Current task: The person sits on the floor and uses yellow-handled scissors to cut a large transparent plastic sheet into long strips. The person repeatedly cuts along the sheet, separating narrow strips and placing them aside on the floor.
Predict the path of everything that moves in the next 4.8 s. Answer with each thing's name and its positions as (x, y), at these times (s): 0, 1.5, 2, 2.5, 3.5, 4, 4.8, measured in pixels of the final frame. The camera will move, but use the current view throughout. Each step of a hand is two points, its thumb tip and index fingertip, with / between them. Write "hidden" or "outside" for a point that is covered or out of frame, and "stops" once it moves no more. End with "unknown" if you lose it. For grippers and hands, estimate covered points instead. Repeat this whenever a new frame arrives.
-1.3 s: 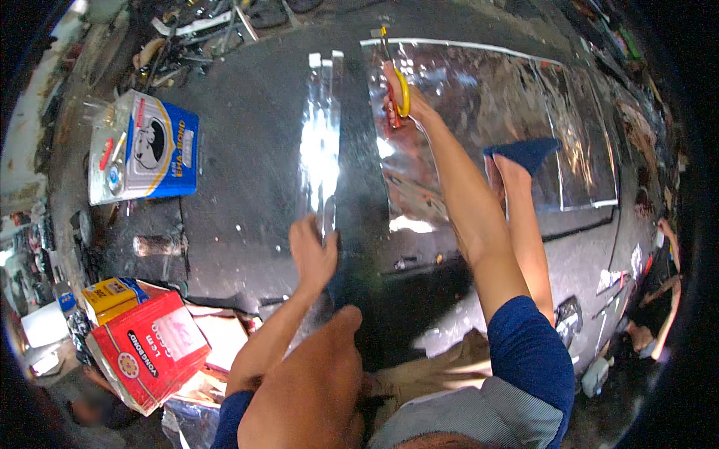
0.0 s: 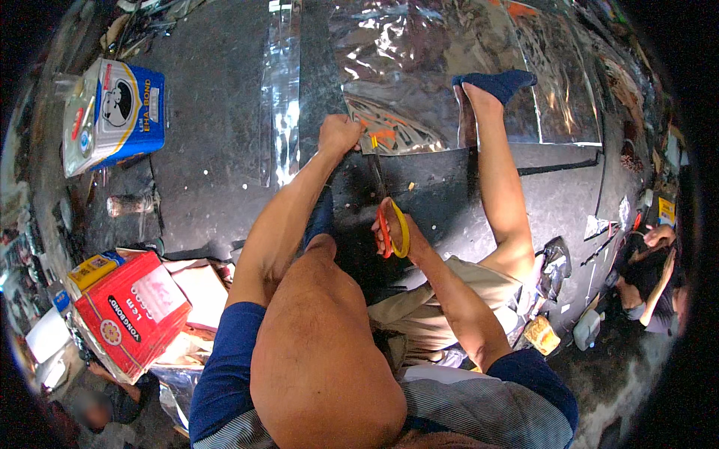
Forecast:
yellow and orange handled scissors: (385, 199) (375, 157) (365, 106) (352, 50) outside (397, 81) (395, 199)
large shiny plastic sheet: (461, 70) (454, 71) (454, 60) (456, 44) (463, 55) (461, 59) (466, 71)
narrow shiny plastic strip: hidden hidden (352, 98) (347, 75) (323, 66) (291, 93) (291, 93)
left hand: (358, 124)/(354, 134) (366, 143)/(370, 154) (367, 142)/(372, 146) (368, 141)/(368, 156) (329, 164)/(336, 173) (356, 140)/(350, 143) (368, 128)/(365, 139)
right hand: (383, 204)/(376, 228) (372, 163)/(377, 197) (358, 110)/(360, 124) (343, 42)/(350, 57) outside/(334, 17) (408, 72)/(390, 107) (394, 207)/(387, 229)

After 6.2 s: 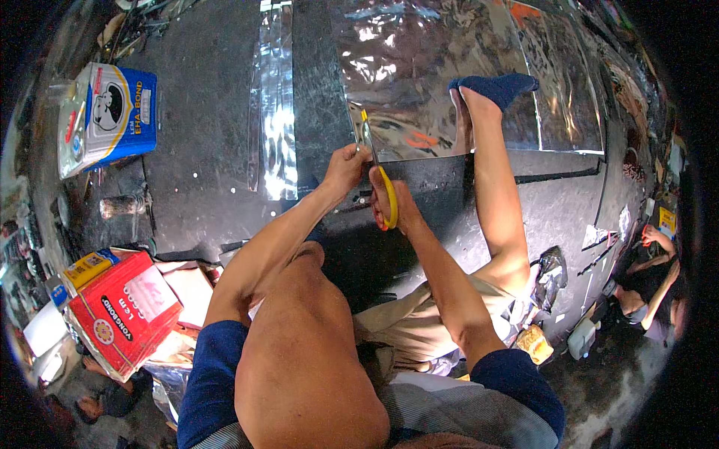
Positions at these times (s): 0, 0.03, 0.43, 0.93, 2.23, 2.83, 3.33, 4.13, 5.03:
yellow and orange handled scissors: (377, 168) (375, 161) (371, 112) (356, 48) outside (451, 176) (437, 253) (320, 234) (324, 201)
large shiny plastic sheet: (466, 74) (466, 72) (467, 60) (466, 52) (471, 64) (471, 64) (502, 70) (417, 75) (421, 77)
narrow shiny plastic strip: hidden hidden (358, 107) (352, 83) (314, 88) (269, 95) stops
left hand: (369, 147)/(371, 156) (368, 147)/(371, 156) (372, 138)/(377, 151) (369, 141)/(368, 158) (294, 172)/(275, 154) (308, 110)/(295, 92) (406, 107)/(401, 111) (306, 134)/(301, 144) (315, 150)/(320, 160)
right hand: (375, 168)/(379, 203) (375, 163)/(379, 199) (359, 113)/(364, 133) (348, 41)/(355, 56) outside/(350, 19) (469, 185)/(426, 208) (465, 267)/(411, 281) (325, 240)/(319, 268) (317, 204)/(323, 232)

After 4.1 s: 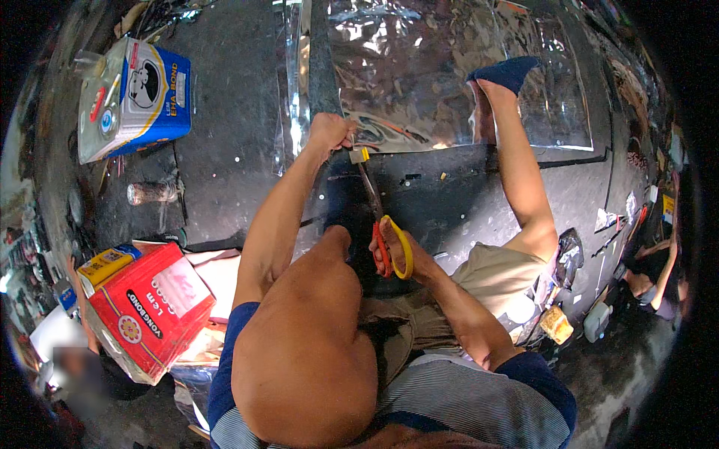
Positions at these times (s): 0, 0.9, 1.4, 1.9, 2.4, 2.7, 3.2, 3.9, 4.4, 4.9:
yellow and orange handled scissors: (380, 216) (377, 186) (371, 182) (369, 171) (364, 144) (363, 110) (351, 57) outside (357, 3) (399, 208)
large shiny plastic sheet: (452, 73) (456, 75) (454, 74) (454, 73) (451, 71) (452, 63) (452, 49) (461, 47) (461, 47) (465, 70)
narrow shiny plastic strip: hidden hidden hidden hidden (351, 118) (351, 104) (346, 86) (336, 66) (310, 78) (308, 85)
left hand: (355, 123)/(350, 133) (364, 139)/(367, 148) (358, 142)/(355, 150) (359, 140)/(360, 151) (359, 135)/(364, 148) (362, 133)/(370, 147) (357, 137)/(361, 153) (349, 152)/(352, 163) (310, 153)/(293, 152) (362, 129)/(364, 133)
right hand: (389, 219)/(376, 250) (373, 188)/(373, 217) (369, 184)/(372, 219) (366, 173)/(371, 210) (361, 141)/(366, 178) (354, 115)/(355, 127) (342, 48)/(348, 70) outside/(336, 19) outside/(356, 29) (405, 211)/(393, 237)

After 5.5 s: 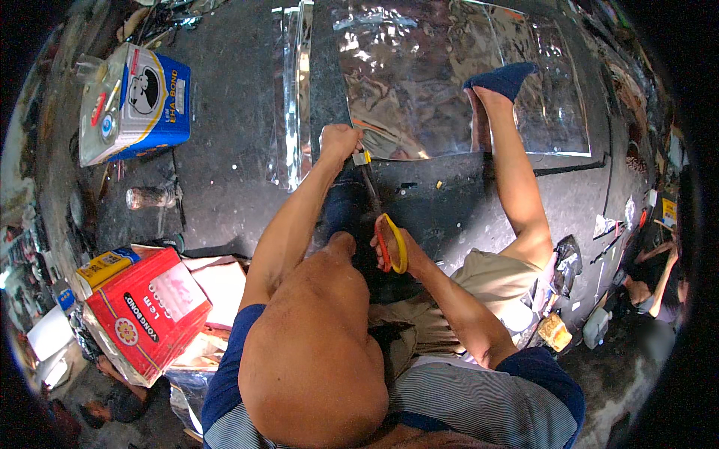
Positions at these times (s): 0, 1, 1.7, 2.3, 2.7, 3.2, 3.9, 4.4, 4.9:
yellow and orange handled scissors: (380, 214) (379, 190) (374, 164) (366, 102) (350, 41) (345, 12) (396, 63) (393, 225) (393, 193)
large shiny plastic sheet: (461, 79) (461, 81) (457, 77) (457, 65) (457, 59) (465, 63) (465, 63) (469, 83) (469, 80)
narrow shiny plastic strip: hidden hidden (358, 132) (355, 104) (350, 84) (341, 69) (298, 93) stops
left hand: (360, 134)/(359, 140) (367, 156)/(364, 163) (367, 151)/(370, 162) (371, 148)/(371, 161) (366, 156)/(369, 169) (356, 164)/(357, 179) (346, 153)/(334, 151) (371, 139)/(368, 142) (370, 132)/(367, 141)
right hand: (384, 224)/(375, 242) (375, 192)/(377, 223) (369, 165)/(378, 199) (356, 96)/(361, 117) (342, 29)/(348, 39) (335, 0)/(341, 30) (398, 51)/(388, 85) (403, 232)/(388, 257) (392, 200)/(387, 221)

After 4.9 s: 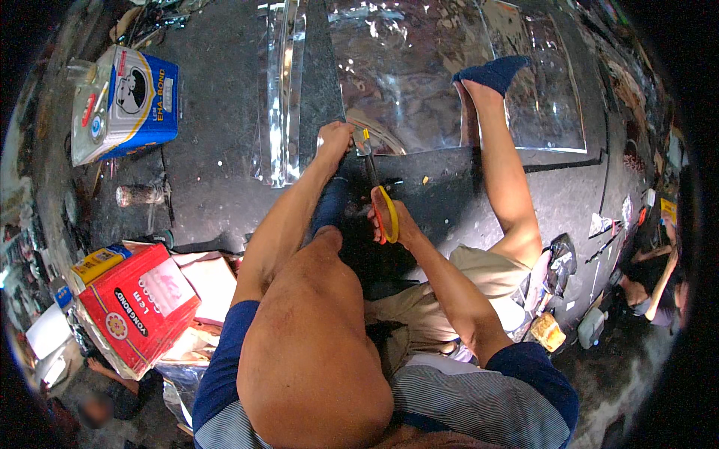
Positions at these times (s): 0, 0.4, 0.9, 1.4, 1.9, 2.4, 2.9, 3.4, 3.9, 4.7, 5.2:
yellow and orange handled scissors: (377, 189) (374, 183) (375, 185) (374, 179) (367, 139) (356, 70) (345, 7) (357, 24) (400, 198) (390, 190) (386, 184)
large shiny plastic sheet: (456, 73) (456, 74) (454, 73) (453, 74) (450, 69) (444, 46) (450, 37) (450, 37) (460, 70) (464, 74) (463, 77)
narrow shiny plastic strip: hidden hidden hidden hidden (352, 118) (351, 95) (344, 71) (314, 87) stops
left hand: (355, 127)/(352, 136) (361, 149)/(361, 157) (362, 148)/(364, 157) (364, 147)/(367, 156) (361, 143)/(366, 154) (362, 145)/(365, 154) (355, 151)/(361, 165) (294, 168)/(278, 159) (359, 134)/(358, 136) (372, 140)/(369, 149) (375, 149)/(375, 158)
right hand: (376, 195)/(371, 216) (373, 188)/(372, 217) (374, 190)/(371, 217) (369, 186)/(376, 212) (363, 139)/(368, 171) (344, 65)/(352, 90) outside/(343, 20) (353, 16)/(356, 52) (409, 199)/(393, 227) (391, 196)/(385, 221) (383, 189)/(382, 218)

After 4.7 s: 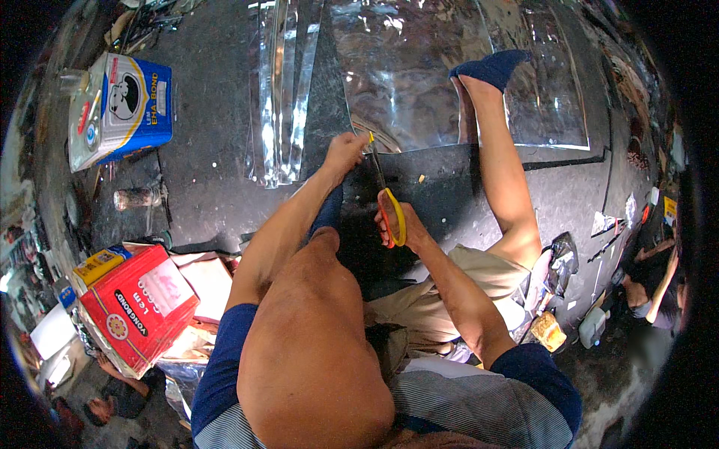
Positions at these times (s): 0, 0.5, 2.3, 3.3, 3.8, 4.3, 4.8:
yellow and orange handled scissors: (384, 190) (380, 184) (348, 12) outside outside (406, 200) (393, 190)
large shiny plastic sheet: (460, 70) (459, 72) (461, 50) (464, 54) (464, 54) (467, 68) (464, 70)
narrow shiny plastic strip: hidden hidden (346, 68) (314, 73) (305, 86) stops
left hand: (367, 138)/(364, 148) (369, 148)/(370, 156) (364, 155)/(365, 168) (295, 167)/(297, 182) (284, 161)/(264, 155) (364, 128)/(366, 127) (365, 126)/(365, 126)
right hand: (385, 196)/(380, 220) (376, 189)/(377, 217) (337, 0)/(346, 29) outside/(339, 13) outside/(360, 20) (417, 201)/(397, 230) (399, 191)/(387, 224)

